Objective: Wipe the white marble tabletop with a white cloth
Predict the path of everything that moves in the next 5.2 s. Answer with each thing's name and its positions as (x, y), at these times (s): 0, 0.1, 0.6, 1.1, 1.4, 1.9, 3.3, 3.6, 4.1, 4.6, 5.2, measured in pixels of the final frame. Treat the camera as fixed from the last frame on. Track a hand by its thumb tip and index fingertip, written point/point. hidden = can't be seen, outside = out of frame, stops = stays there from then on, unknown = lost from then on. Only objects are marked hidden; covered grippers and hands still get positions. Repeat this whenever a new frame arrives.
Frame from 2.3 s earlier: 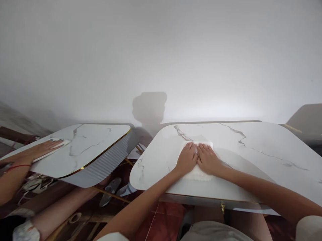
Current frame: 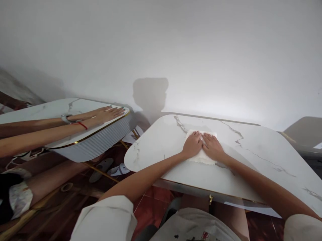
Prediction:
white cloth: (202, 147) (203, 142) (204, 125) (213, 128) (209, 137) (195, 159) (212, 125) (215, 127) (204, 146) (220, 166) (221, 130)
left hand: (200, 141)/(203, 137) (201, 135)/(204, 132) (203, 121)/(204, 119) (211, 123)/(213, 120) (208, 132)/(210, 127) (193, 154)/(195, 143) (211, 120)/(213, 118) (213, 122)/(216, 120) (203, 140)/(206, 134) (217, 157)/(217, 146) (219, 126)/(220, 122)
right hand: (204, 145)/(202, 136) (204, 139)/(203, 131) (205, 123)/(204, 118) (213, 126)/(213, 120) (210, 134)/(211, 127) (197, 156)/(196, 145) (213, 121)/(212, 117) (216, 124)/(216, 119) (207, 142)/(206, 134) (222, 160)/(218, 150) (222, 127)/(220, 123)

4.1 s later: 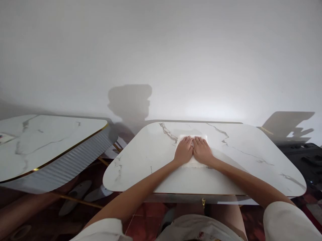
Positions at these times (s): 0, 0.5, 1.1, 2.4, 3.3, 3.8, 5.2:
white cloth: (193, 151) (209, 168) (208, 132) (209, 152) (228, 149) (214, 130) (239, 171)
left hand: (191, 145)/(194, 138) (206, 160)/(205, 149) (205, 129)/(206, 124) (207, 148)/(210, 140) (227, 144)/(228, 137) (213, 125)/(215, 123) (238, 165)/(236, 153)
right hand: (194, 146)/(194, 139) (211, 162)/(206, 152) (208, 129)/(206, 125) (210, 149)/(209, 141) (230, 145)/(226, 138) (216, 127)/(213, 122) (240, 165)/(234, 153)

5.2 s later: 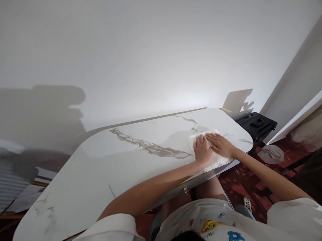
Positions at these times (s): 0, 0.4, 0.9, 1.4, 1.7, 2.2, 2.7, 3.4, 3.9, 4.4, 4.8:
white cloth: (210, 150) (206, 129) (196, 117) (210, 124) (215, 138) (230, 139) (211, 121) (212, 113) (230, 124) (228, 144) (176, 170)
left hand: (208, 146)/(205, 136) (204, 124)/(202, 119) (196, 113)/(195, 110) (210, 121)/(209, 116) (213, 134)/(212, 126) (230, 135)/(228, 127) (210, 117)/(209, 112) (212, 110)/(210, 106) (231, 121)/(228, 115) (229, 142)/(226, 132) (174, 167)/(177, 152)
right hand: (210, 145)/(204, 136) (205, 125)/(201, 120) (197, 114)/(195, 110) (211, 121)/(208, 116) (215, 134)/(211, 127) (231, 135)/(225, 127) (211, 117)/(208, 113) (213, 110)/(210, 107) (231, 122)/(227, 117) (230, 141)/(225, 133) (178, 166)/(175, 152)

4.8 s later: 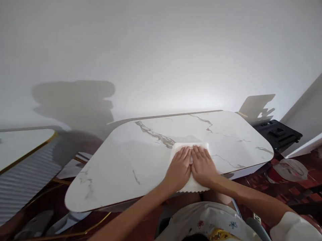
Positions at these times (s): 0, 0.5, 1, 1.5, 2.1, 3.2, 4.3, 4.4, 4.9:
white cloth: (191, 166) (106, 185) (111, 144) (135, 126) (127, 145) (143, 132) (140, 156) (135, 165) (160, 159)
left hand: (189, 163)/(192, 149) (101, 179)/(113, 162) (109, 140)/(116, 136) (133, 121)/(137, 118) (124, 140)/(132, 134) (140, 127)/(143, 123) (137, 152)/(142, 142) (133, 160)/(138, 148) (157, 156)/(159, 144)
right hand: (193, 163)/(191, 149) (102, 183)/(106, 164) (110, 140)/(111, 133) (135, 121)/(135, 118) (125, 141)/(129, 132) (143, 128)/(141, 123) (140, 154)/(141, 142) (135, 162)/(136, 148) (161, 155)/(157, 146)

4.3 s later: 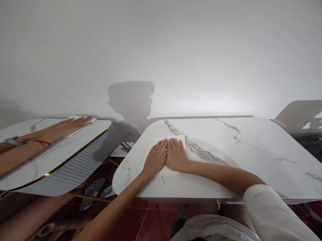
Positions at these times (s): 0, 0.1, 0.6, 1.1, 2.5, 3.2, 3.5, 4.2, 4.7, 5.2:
white cloth: (167, 155) (162, 162) (184, 161) (185, 128) (195, 174) (200, 125) (206, 123) (201, 161) (222, 158) (208, 124)
left hand: (165, 150)/(169, 141) (161, 157)/(165, 146) (181, 157)/(184, 146) (184, 125)/(186, 120) (192, 169)/(194, 155) (199, 123)/(201, 119) (205, 120)/(208, 117) (199, 156)/(202, 146) (219, 153)/(221, 142) (208, 122)/(210, 119)
right hand: (167, 152)/(168, 141) (163, 159)/(164, 147) (185, 158)/(182, 147) (187, 125)/(184, 120) (197, 172)/(193, 156) (202, 123)/(200, 118) (208, 121)/(207, 116) (204, 159)/(202, 146) (225, 155)/(220, 143) (210, 122)/(209, 117)

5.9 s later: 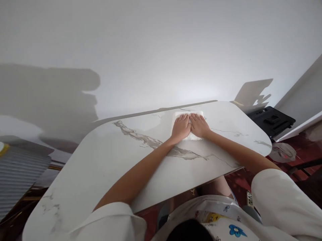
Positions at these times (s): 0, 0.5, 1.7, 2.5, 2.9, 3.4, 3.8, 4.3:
white cloth: (189, 125) (191, 166) (188, 114) (206, 144) (228, 154) (216, 125) (206, 112) (219, 113)
left hand: (188, 122)/(189, 115) (190, 162)/(191, 146) (189, 110)/(189, 106) (205, 141)/(206, 130) (227, 151)/(228, 137) (217, 120)/(217, 114) (206, 108)/(206, 103) (221, 110)/(220, 104)
right hand: (190, 123)/(189, 116) (195, 163)/(190, 148) (191, 111)/(186, 105) (209, 143)/(206, 131) (231, 151)/(225, 138) (219, 121)/(215, 114) (208, 109)/(205, 103) (222, 111)/(220, 105)

